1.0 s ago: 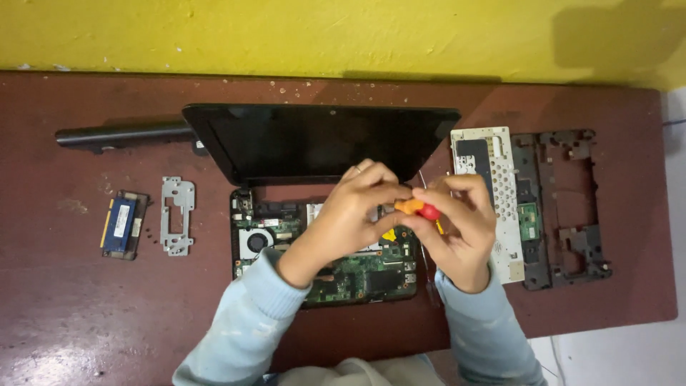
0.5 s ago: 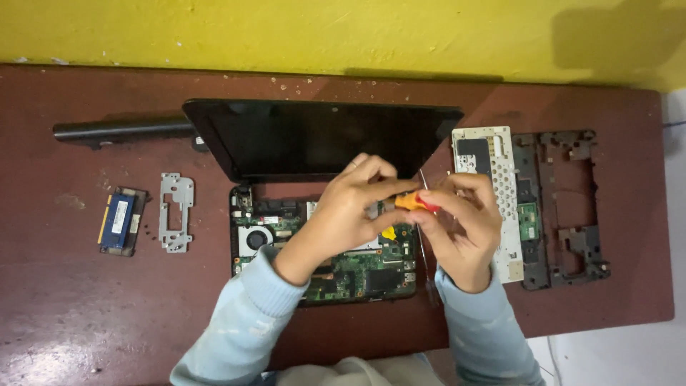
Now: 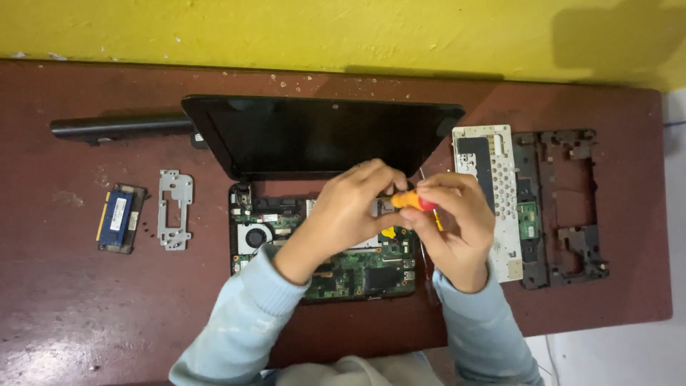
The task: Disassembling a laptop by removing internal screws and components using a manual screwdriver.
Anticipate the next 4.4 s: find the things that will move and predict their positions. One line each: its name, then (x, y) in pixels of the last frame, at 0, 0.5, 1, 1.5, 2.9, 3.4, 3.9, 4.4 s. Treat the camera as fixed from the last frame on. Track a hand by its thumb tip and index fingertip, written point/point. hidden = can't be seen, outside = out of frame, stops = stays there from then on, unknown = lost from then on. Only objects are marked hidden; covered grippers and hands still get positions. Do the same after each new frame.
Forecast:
orange screwdriver with red cap: (407, 200) (446, 192) (469, 244) (504, 249) (436, 259) (401, 261) (399, 263) (401, 251)
left hand: (408, 221)/(407, 188) (377, 201)/(380, 198) (200, 282)/(193, 286) (180, 292)/(164, 284) (335, 323)/(344, 306) (333, 319)/(343, 304) (374, 275)/(386, 250) (408, 272)/(414, 241)
right hand: (405, 209)/(421, 190) (464, 193)/(490, 177) (510, 258)/(549, 221) (552, 258)/(523, 239) (446, 274)/(461, 258) (404, 279)/(412, 279) (403, 295)/(382, 275) (410, 268)/(408, 241)

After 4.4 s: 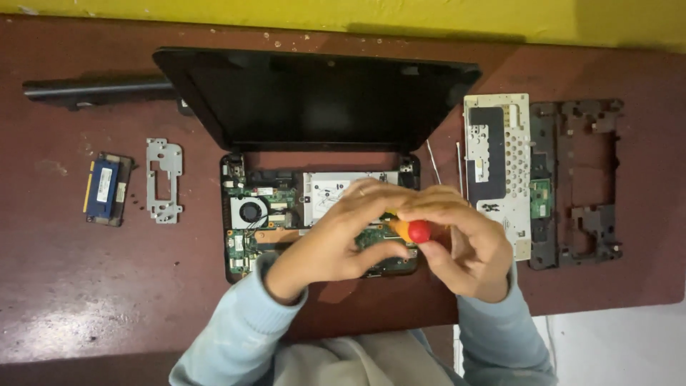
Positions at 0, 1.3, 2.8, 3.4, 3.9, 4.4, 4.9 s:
orange screwdriver with red cap: (405, 228) (409, 226) (470, 211) (475, 211) (492, 204) stops
left hand: (412, 250)/(420, 218) (416, 250)/(423, 210) (365, 217)/(366, 231) (383, 225)/(387, 203) (380, 227)/(379, 207) (379, 219)/(376, 232) (381, 226)/(382, 215)
right hand: (415, 247)/(414, 217) (412, 244)/(429, 222) (493, 222)/(519, 188) (503, 217)/(529, 181) (533, 209)/(555, 172) (538, 205)/(561, 171) (536, 202)/(556, 168)

